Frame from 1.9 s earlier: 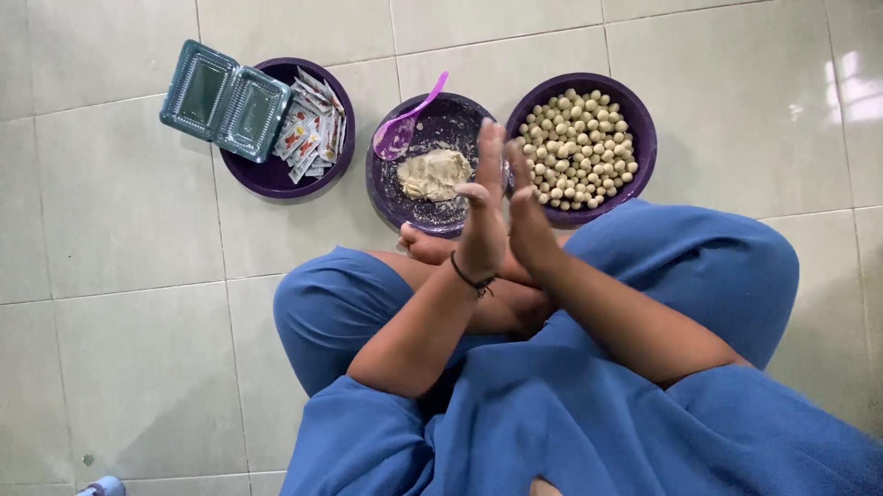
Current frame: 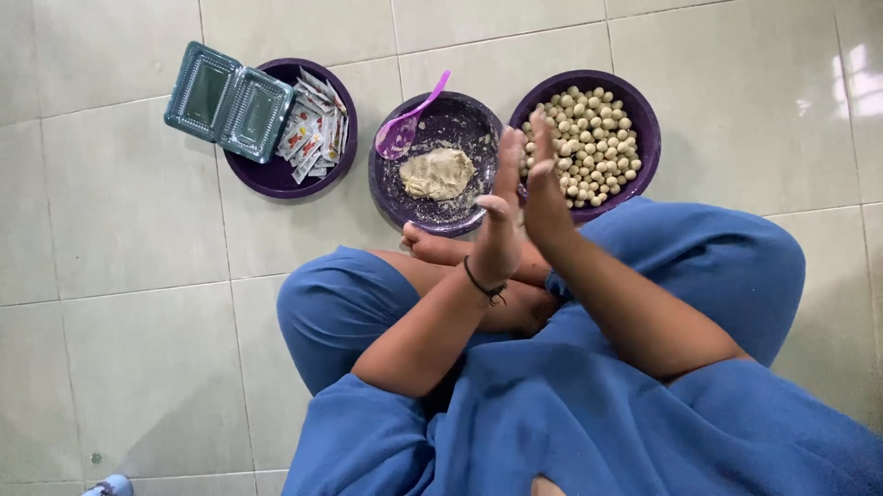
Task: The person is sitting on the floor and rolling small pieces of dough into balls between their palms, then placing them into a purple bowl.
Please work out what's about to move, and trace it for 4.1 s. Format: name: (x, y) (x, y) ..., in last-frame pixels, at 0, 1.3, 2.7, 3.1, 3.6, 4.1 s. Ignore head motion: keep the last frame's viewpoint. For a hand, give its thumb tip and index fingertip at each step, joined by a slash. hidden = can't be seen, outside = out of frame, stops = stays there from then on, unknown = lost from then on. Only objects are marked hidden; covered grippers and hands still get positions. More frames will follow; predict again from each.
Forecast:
small dough ball: hidden hidden (502, 208) (499, 201) (490, 190) (532, 186)
left hand: (476, 208)/(503, 135) (481, 202)/(510, 141) (435, 156)/(527, 138) (434, 151)/(522, 132) (433, 161)/(487, 136) (499, 145)/(524, 163)
right hand: (538, 177)/(536, 120) (552, 178)/(529, 113) (508, 211)/(486, 191) (497, 214)/(495, 194) (556, 142)/(505, 147) (567, 149)/(543, 161)

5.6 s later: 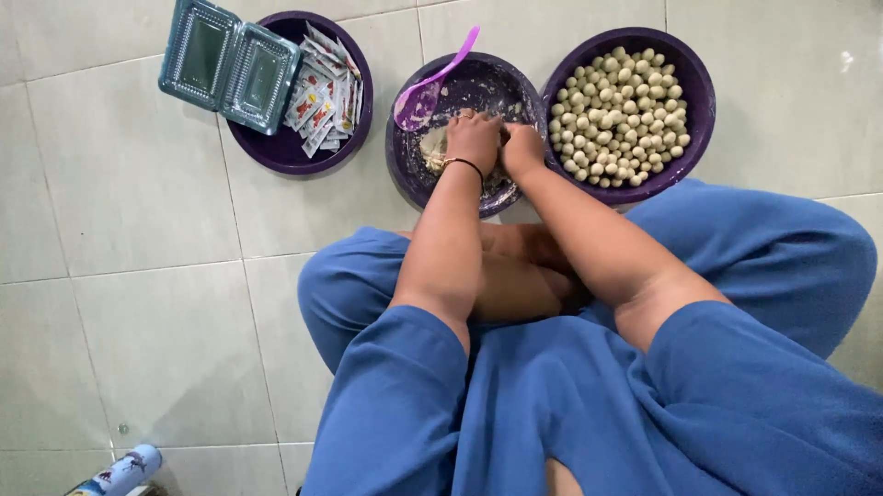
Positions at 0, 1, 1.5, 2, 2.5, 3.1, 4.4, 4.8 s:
small dough ball: hidden (493, 137) (488, 136) (492, 139) (497, 137) (517, 98) (532, 152) (533, 143)
left hand: (495, 133)/(499, 127) (484, 140)/(487, 138) (478, 141)/(483, 133) (486, 141)/(489, 137) (485, 140)/(486, 139) (520, 100)/(521, 87) (525, 144)/(528, 136) (527, 142)/(524, 134)
right hand: (506, 121)/(504, 122) (489, 142)/(489, 130) (498, 135)/(493, 131) (496, 140)/(494, 133) (498, 133)/(498, 129) (517, 102)/(529, 100) (534, 165)/(540, 130) (541, 151)/(543, 131)

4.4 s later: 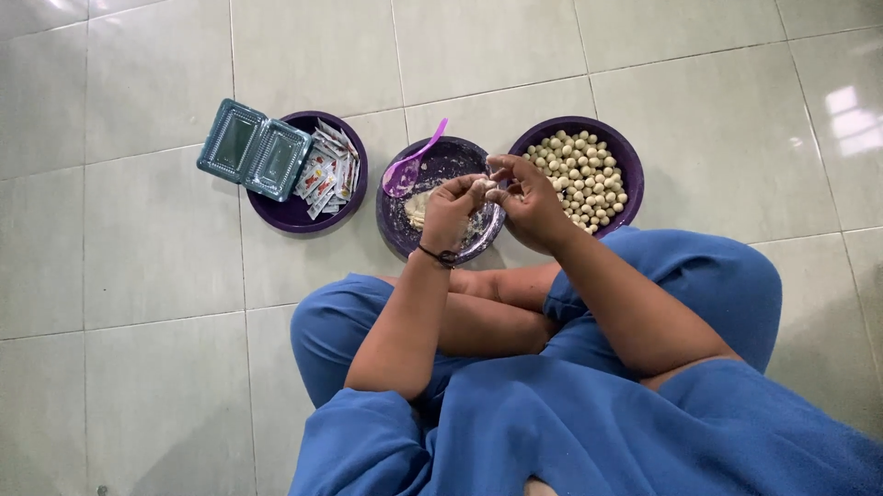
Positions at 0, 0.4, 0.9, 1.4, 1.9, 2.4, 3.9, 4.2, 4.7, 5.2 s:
small dough ball: (487, 186) (486, 178) (491, 173) (489, 177) (490, 175) (491, 176) hidden (496, 213) (486, 213) hidden
left hand: (483, 183)/(486, 177) (482, 179)/(481, 174) (486, 178)/(485, 166) (487, 181)/(488, 168) (479, 175)/(490, 170) (484, 174)/(489, 166) (441, 187)/(466, 144) (430, 188)/(464, 137) (425, 184)/(454, 135) (436, 187)/(455, 138)
right hand: (486, 192)/(488, 165) (491, 181)/(491, 167) (498, 174)/(504, 167) (492, 179)/(499, 169) (500, 177)/(493, 169) (499, 178)/(500, 167) (529, 156)/(504, 128) (516, 172)/(505, 138) (498, 189)/(490, 155) (505, 184)/(487, 151)

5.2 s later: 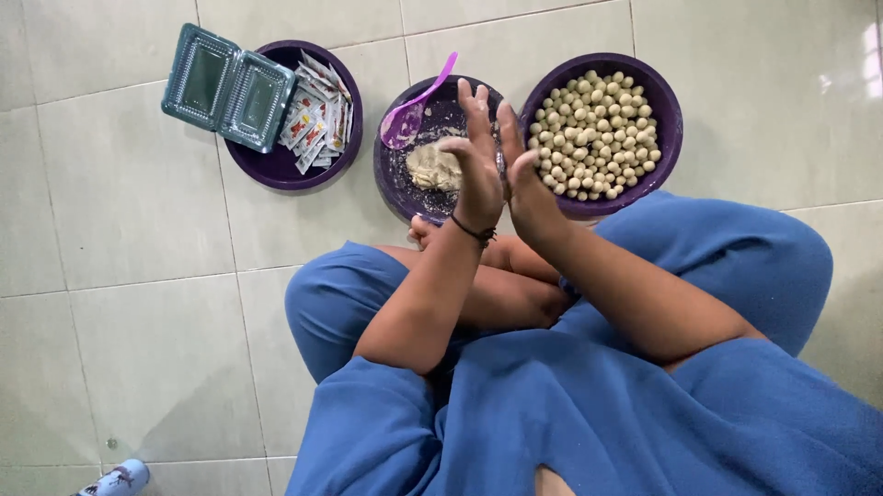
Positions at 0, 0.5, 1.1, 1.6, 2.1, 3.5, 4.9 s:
left hand: (446, 152)/(468, 86) (464, 157)/(475, 91) (486, 164)/(504, 99) (479, 159)/(499, 94) (459, 150)/(485, 91) (461, 148)/(481, 85) (452, 151)/(480, 85)
right hand: (531, 151)/(508, 104) (535, 157)/(520, 108) (535, 120)/(526, 77) (578, 102)/(549, 57) (518, 144)/(520, 105) (562, 114)/(534, 72) (569, 134)/(533, 71)

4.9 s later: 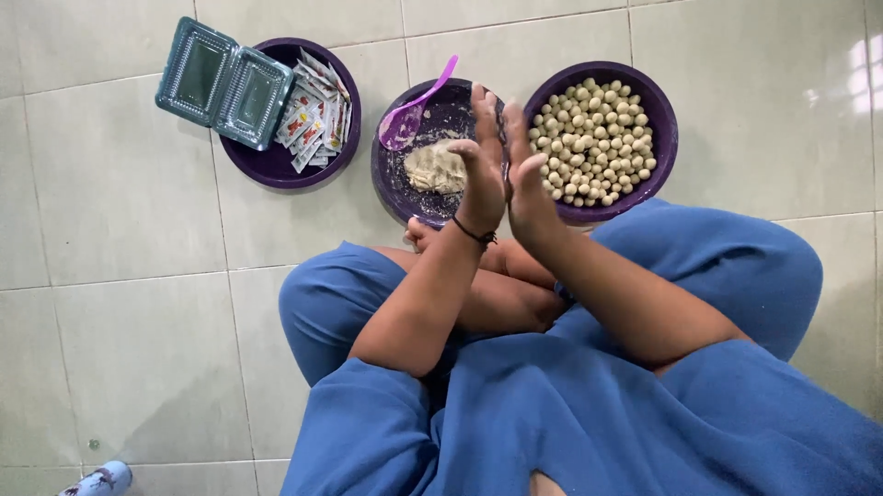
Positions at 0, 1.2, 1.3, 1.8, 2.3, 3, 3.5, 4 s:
left hand: (454, 154)/(482, 89) (479, 163)/(495, 100) (468, 155)/(482, 93) (467, 159)/(476, 94) (466, 158)/(469, 92) (508, 183)/(519, 121) (488, 178)/(507, 110) (485, 175)/(508, 110)
right hand: (571, 140)/(536, 77) (551, 139)/(549, 88) (545, 162)/(525, 112) (542, 152)/(516, 118) (537, 160)/(511, 114) (588, 118)/(562, 68) (562, 132)/(533, 82) (554, 160)/(530, 105)

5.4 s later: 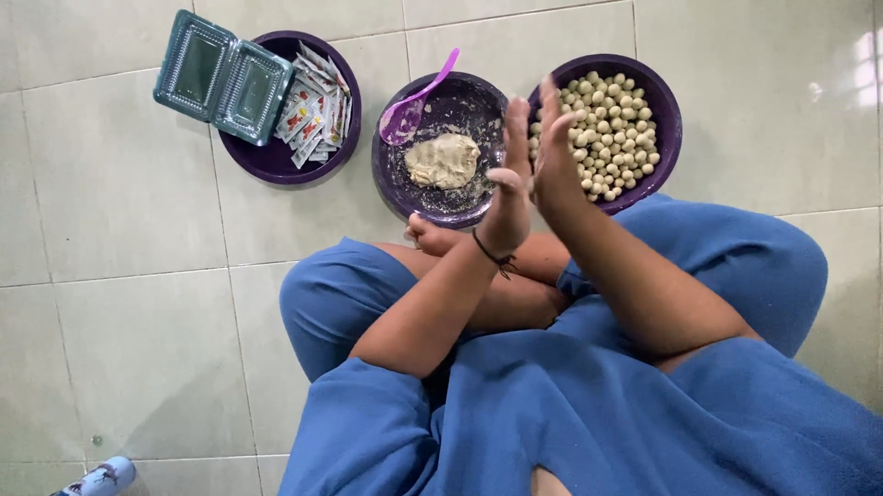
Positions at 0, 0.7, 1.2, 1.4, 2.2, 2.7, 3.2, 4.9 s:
left hand: (493, 177)/(513, 105) (482, 163)/(489, 94) (487, 167)/(494, 96) (481, 172)/(500, 91) (500, 170)/(519, 105) (499, 173)/(521, 105) (494, 172)/(521, 102) (470, 161)/(486, 92)
right hand: (579, 114)/(552, 69) (571, 138)/(527, 83) (579, 130)/(537, 66) (584, 114)/(555, 57) (589, 119)/(560, 54) (586, 115)/(558, 59) (545, 142)/(524, 100) (580, 123)/(557, 78)

